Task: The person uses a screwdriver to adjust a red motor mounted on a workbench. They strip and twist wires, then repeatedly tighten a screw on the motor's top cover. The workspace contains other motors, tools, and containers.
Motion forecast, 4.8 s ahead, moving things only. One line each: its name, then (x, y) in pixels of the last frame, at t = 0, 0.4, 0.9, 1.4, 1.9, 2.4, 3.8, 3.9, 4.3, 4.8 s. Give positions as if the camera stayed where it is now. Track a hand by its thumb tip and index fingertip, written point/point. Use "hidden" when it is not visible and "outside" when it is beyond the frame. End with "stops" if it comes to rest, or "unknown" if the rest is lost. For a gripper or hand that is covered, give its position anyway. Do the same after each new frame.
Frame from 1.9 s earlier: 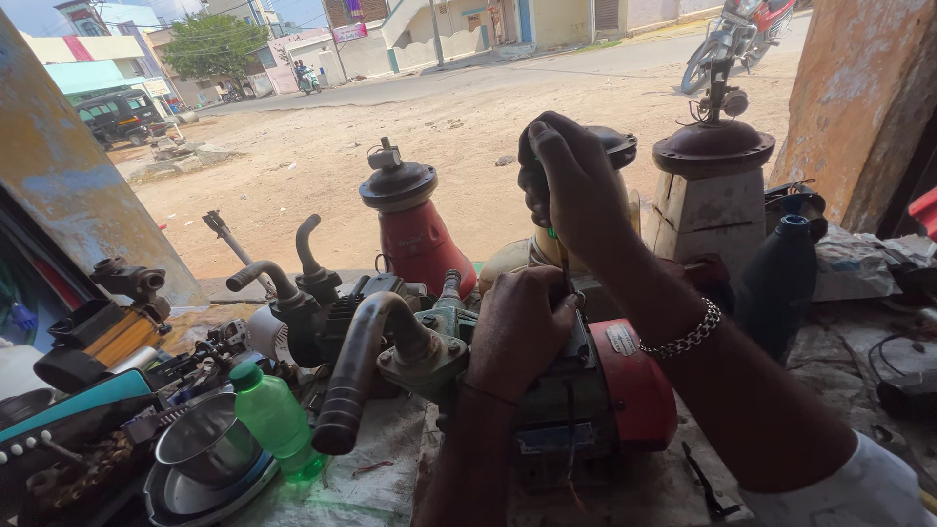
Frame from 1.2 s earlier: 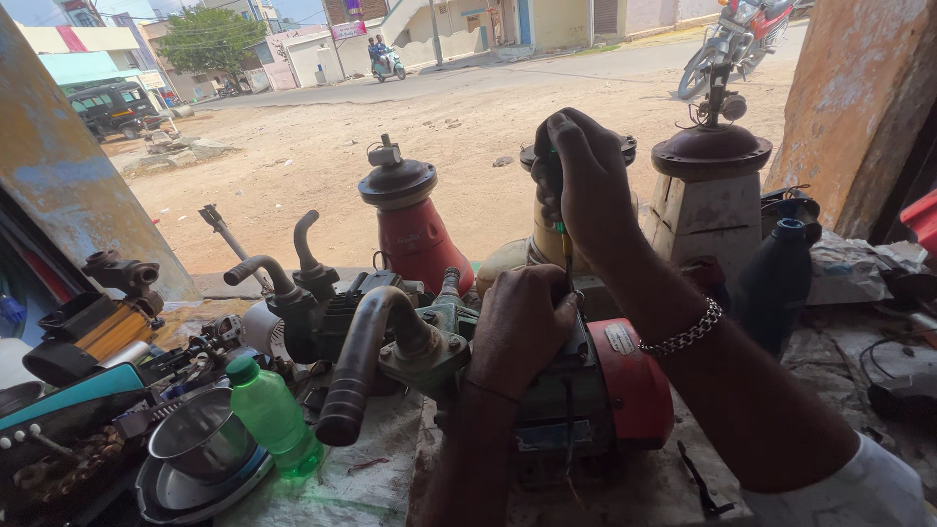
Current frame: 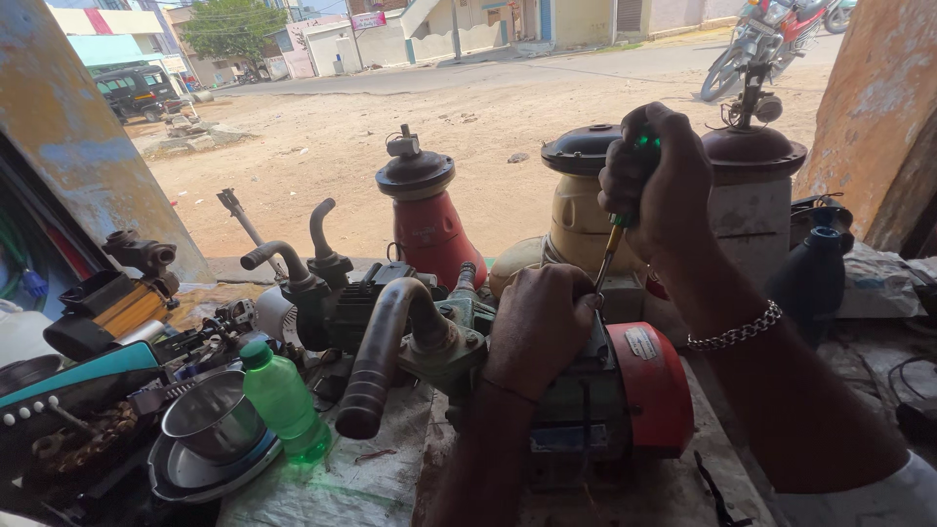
green-handled screwdriver: (622, 218) (597, 225) (582, 226) (593, 226) (582, 238) (594, 215) stops
right hand: (654, 109)/(630, 138) (613, 116)/(594, 155) (581, 127)/(561, 165) (602, 122)/(577, 159) (565, 143)/(570, 183) (599, 132)/(582, 151) (567, 212)/(571, 133) (566, 211)/(573, 130) (567, 209)/(582, 126) (575, 210)/(580, 127)

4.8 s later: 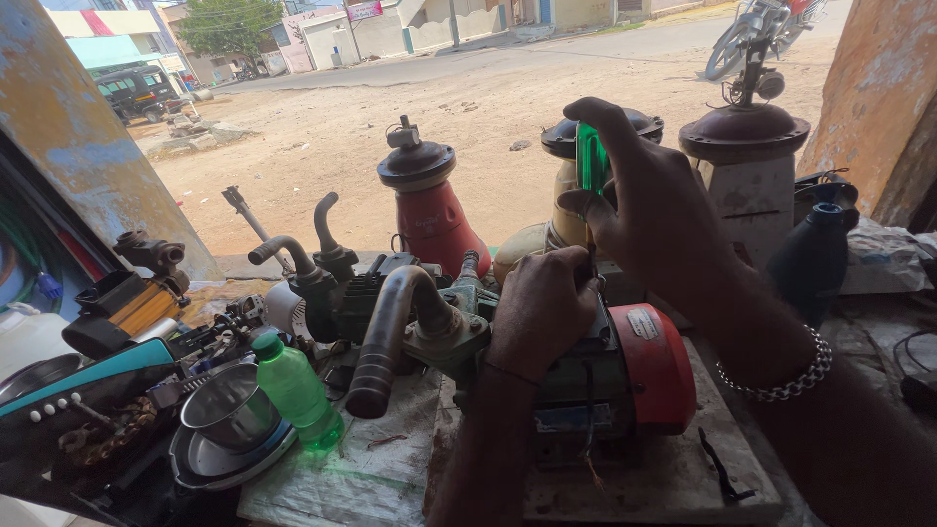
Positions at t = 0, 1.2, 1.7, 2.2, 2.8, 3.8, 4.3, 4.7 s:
green-handled screwdriver: (591, 201) (598, 199) (600, 197) (585, 202) (593, 200) (576, 217) (586, 210) (584, 213)
left hand: (601, 281)/(591, 274) (602, 278)/(590, 275) (601, 283)/(589, 289) (601, 281)/(588, 288) (609, 283)/(595, 288) stops
right hand: (576, 194)/(579, 110) (572, 194)/(584, 109) (573, 204)/(585, 111) (587, 199)/(560, 112) (594, 202)/(577, 118) (570, 123)/(573, 157) (581, 111)/(566, 154) (587, 112)/(563, 148)

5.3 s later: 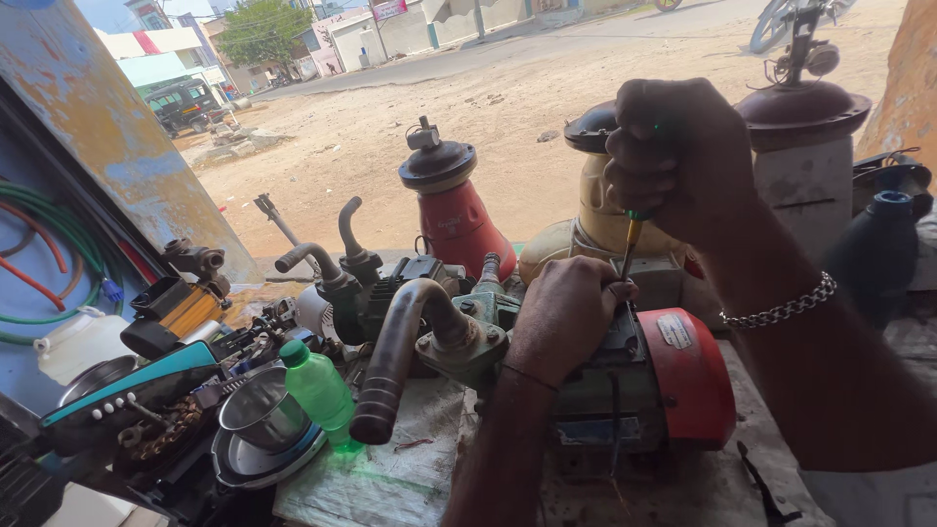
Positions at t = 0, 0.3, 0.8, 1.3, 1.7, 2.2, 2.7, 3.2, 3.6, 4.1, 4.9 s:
green-handled screwdriver: (637, 211) (625, 199) (618, 203) (617, 199) (616, 197) (607, 200) (617, 206) (614, 197) (619, 197) (611, 192) (620, 196)
left hand: (634, 287)/(626, 288) (632, 285)/(616, 293) (636, 282)/(622, 285) (629, 284)/(614, 283) (622, 284)/(614, 278) (601, 288)/(603, 280) (591, 285)/(604, 267) (597, 287)/(604, 263) (611, 285)/(610, 262) (612, 285)/(608, 272) (623, 284)/(618, 275)
right hand: (649, 91)/(650, 133) (630, 99)/(618, 125) (634, 104)/(606, 128) (606, 87)/(607, 129) (604, 80)/(608, 128) (599, 89)/(598, 130) (592, 87)/(576, 144) (615, 81)/(595, 107) (629, 80)/(606, 112) (570, 174)/(578, 104) (613, 182)/(586, 101)

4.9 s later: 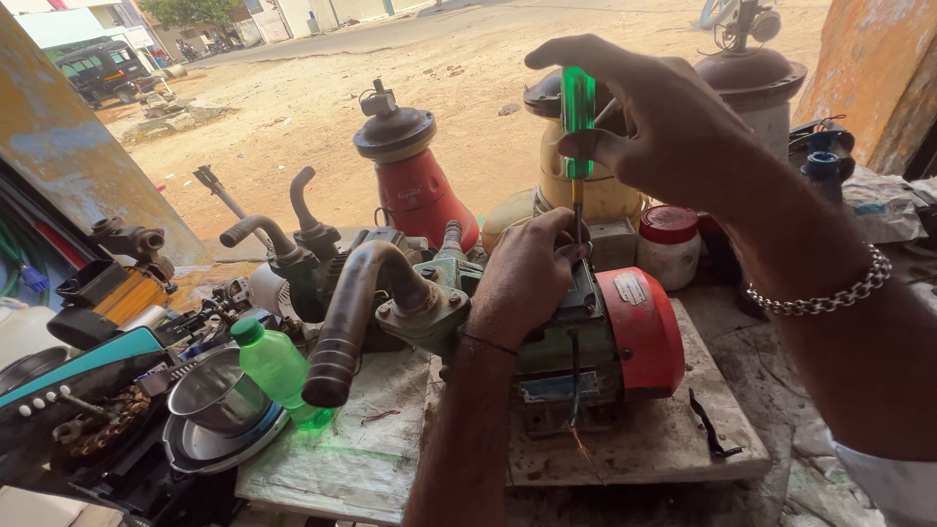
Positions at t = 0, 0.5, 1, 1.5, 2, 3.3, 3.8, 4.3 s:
left hand: (583, 249)/(578, 240) (585, 249)/(574, 239) (588, 249)/(578, 238) (588, 249)/(575, 239) (622, 279)/(566, 213) stops
right hand: (572, 144)/(544, 60) (550, 162)/(541, 65) (569, 156)/(541, 63) (557, 149)/(552, 59) (560, 158)/(538, 57) (557, 156)/(550, 52) (552, 149)/(558, 43) (565, 156)/(567, 45)

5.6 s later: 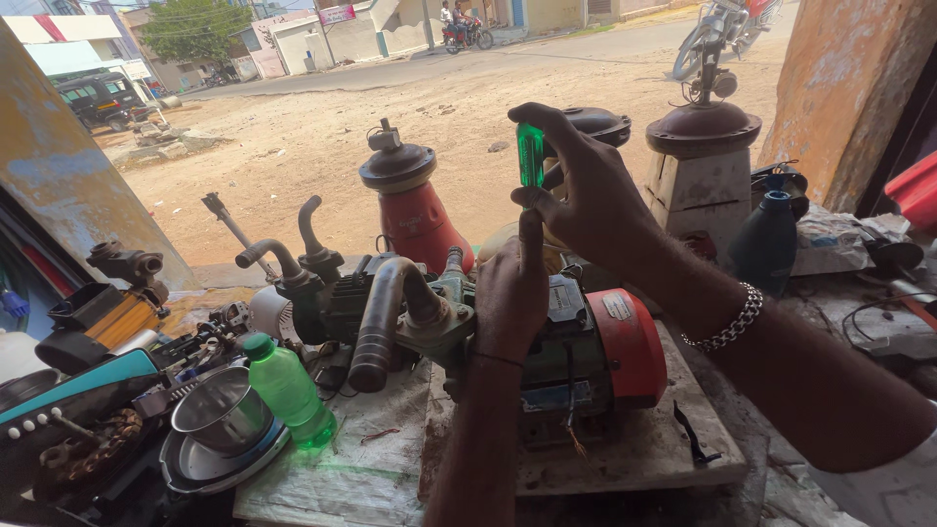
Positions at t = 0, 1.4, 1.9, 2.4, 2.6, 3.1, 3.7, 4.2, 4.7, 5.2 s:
left hand: (540, 243)/(533, 214) (545, 254)/(543, 263) (543, 254)/(542, 263) (543, 255)/(545, 262) (545, 257)/(546, 262) (543, 256)/(544, 265) (545, 268)/(547, 269) (546, 268)/(548, 269) (546, 268)/(545, 270) (525, 268)/(495, 237)

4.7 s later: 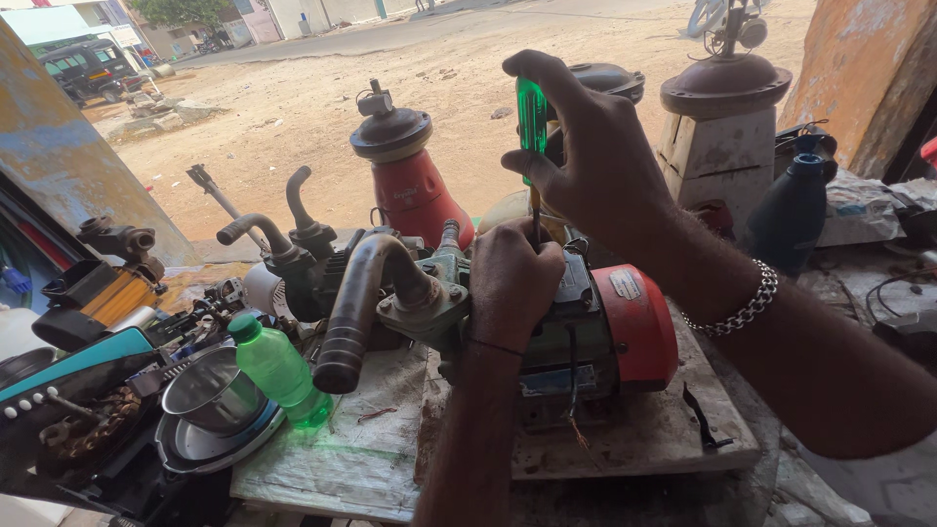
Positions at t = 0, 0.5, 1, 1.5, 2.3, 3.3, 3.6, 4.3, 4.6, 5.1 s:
green-handled screwdriver: (533, 162) (532, 163) (530, 164) (534, 168) (575, 162) (595, 156) (569, 160) (568, 167) stops
left hand: (549, 242)/(548, 244) (527, 243)/(495, 209) (534, 262)/(492, 237) (572, 287)/(508, 243) (621, 322)/(523, 250) (644, 314)/(533, 245) (627, 314)/(534, 244) (614, 314)/(534, 248) stops
right hand: (499, 165)/(510, 63) (499, 168)/(511, 69) (506, 169)/(503, 68) (513, 169)/(507, 75) (574, 173)/(571, 67) (587, 162)/(597, 50) (562, 162)/(559, 62) (565, 175)/(563, 72) (561, 176)/(563, 71) (558, 171)/(545, 69)

